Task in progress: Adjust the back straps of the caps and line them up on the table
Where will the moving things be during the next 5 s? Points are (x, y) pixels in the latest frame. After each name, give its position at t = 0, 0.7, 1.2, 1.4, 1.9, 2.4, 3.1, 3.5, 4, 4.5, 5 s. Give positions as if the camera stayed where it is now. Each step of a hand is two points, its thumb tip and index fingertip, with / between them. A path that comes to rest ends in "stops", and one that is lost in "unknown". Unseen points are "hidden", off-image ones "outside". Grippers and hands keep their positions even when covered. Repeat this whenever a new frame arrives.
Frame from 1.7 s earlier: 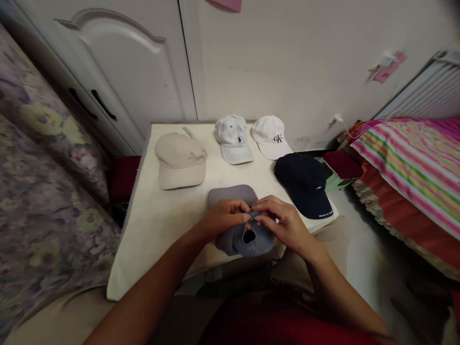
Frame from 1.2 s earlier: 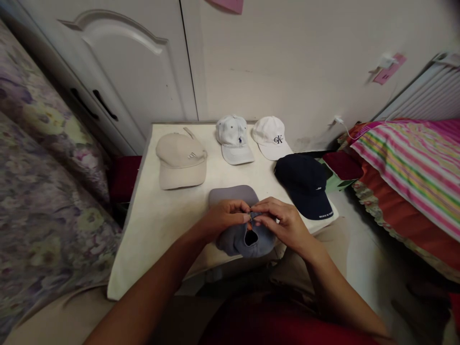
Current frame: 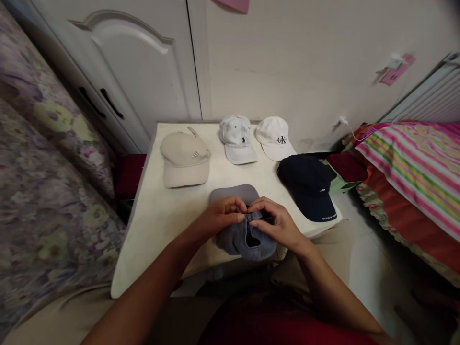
left hand: (247, 218)/(245, 213) (240, 214)/(242, 220) (243, 214)/(241, 220) (241, 214)/(239, 219) (244, 213)/(243, 222) (243, 229)/(241, 235) (221, 216)/(222, 218) (235, 219)/(238, 216) (235, 217)/(234, 226) (234, 220)/(233, 226) (233, 218)/(226, 222)
right hand: (250, 223)/(248, 214) (247, 219)/(245, 212) (247, 221)/(245, 212) (250, 221)/(249, 212) (249, 225)/(247, 215) (252, 232)/(254, 234) (252, 221)/(252, 225) (247, 219)/(248, 224) (243, 220)/(245, 223) (240, 224)/(232, 215) (240, 223)/(235, 215)

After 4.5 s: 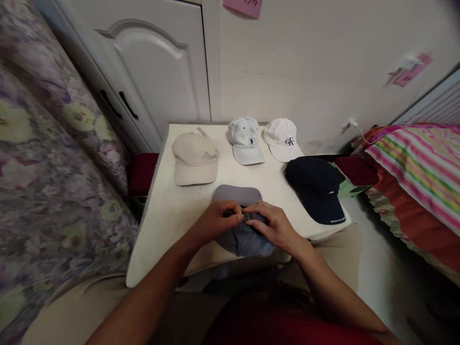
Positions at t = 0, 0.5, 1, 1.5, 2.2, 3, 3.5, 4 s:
gray cap with Always lettering: (244, 228) (244, 227) (245, 226) (246, 226) (246, 225) (253, 243) (261, 276) (259, 267)
left hand: (243, 217)/(242, 223) (242, 216)/(235, 219) (239, 210)/(244, 215) (244, 221)/(247, 220) (246, 222)/(240, 229) (236, 223)/(233, 231) (224, 216)/(224, 228) (208, 227)/(227, 245)
right hand: (249, 221)/(241, 212) (249, 220)/(244, 213) (251, 221)/(246, 212) (252, 219)/(248, 211) (255, 218)/(259, 220) (289, 240)/(285, 231) (318, 236)/(278, 240) (291, 221)/(274, 226)

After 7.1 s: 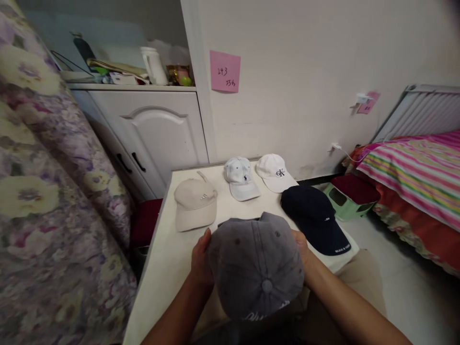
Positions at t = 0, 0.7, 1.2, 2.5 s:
gray cap with Always lettering: (257, 268) (262, 258) (260, 258) (277, 275)
left hand: (211, 233)/(219, 236) (230, 230)/(234, 229) (221, 225)/(228, 227) (237, 258)/(238, 253)
right hand: (278, 234)/(274, 241) (279, 218)/(271, 224) (276, 216)/(268, 224) (287, 239)/(281, 241)

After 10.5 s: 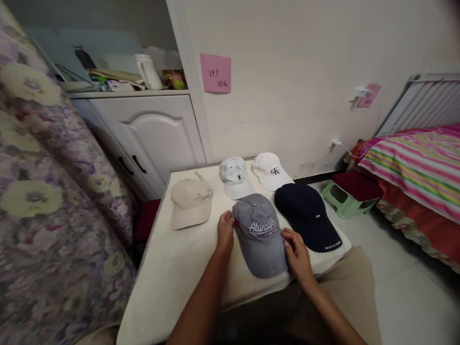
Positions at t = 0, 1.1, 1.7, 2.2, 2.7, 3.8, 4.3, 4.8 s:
gray cap with Always lettering: (260, 235) (261, 225) stops
beige cap: (191, 202) (191, 202) (191, 202) (189, 223) (196, 276) (181, 302) (179, 308) outside
left hand: (235, 217)/(232, 210) (201, 217)/(198, 210) (163, 243)/(160, 238) (158, 241)/(162, 238) (162, 239)/(170, 232) (138, 263)/(143, 255) (112, 298)/(125, 288) (214, 332)/(213, 326)
right hand: (285, 242)/(282, 236) (289, 244)/(286, 237) (196, 229)/(196, 232) (199, 245)/(200, 245) (220, 314)/(220, 323) (210, 258)/(203, 258) (220, 280)/(211, 264) (242, 326)/(241, 309)

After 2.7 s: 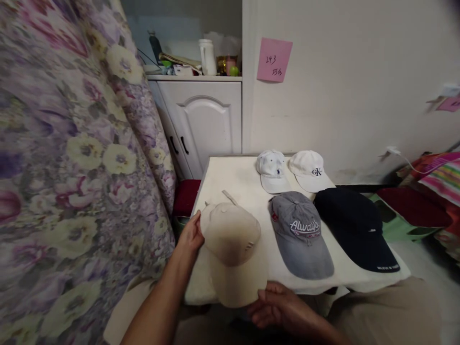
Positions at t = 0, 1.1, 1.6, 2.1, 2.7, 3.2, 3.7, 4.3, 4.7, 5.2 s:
beige cap: (234, 251) (230, 269) (247, 274) (281, 321) (293, 323) (305, 322) (306, 315) (315, 319) (310, 312) (311, 291)
left hand: (206, 211)/(212, 207) (198, 226)/(199, 220) (208, 247)/(208, 243) (282, 306)/(275, 301) (295, 298)/(291, 293) (308, 300)/(302, 293) (299, 294)/(288, 296) (305, 283)/(306, 273) (300, 276)/(299, 264) (298, 267)/(296, 252)
right hand: (260, 291)/(256, 299) (265, 238)/(253, 236) (297, 260)/(280, 243) (308, 310)/(300, 294) (305, 291)/(296, 279) (308, 292)/(304, 286) (320, 286)/(315, 279) (315, 281)/(308, 277) (313, 275)/(304, 273) (328, 244)/(319, 246)

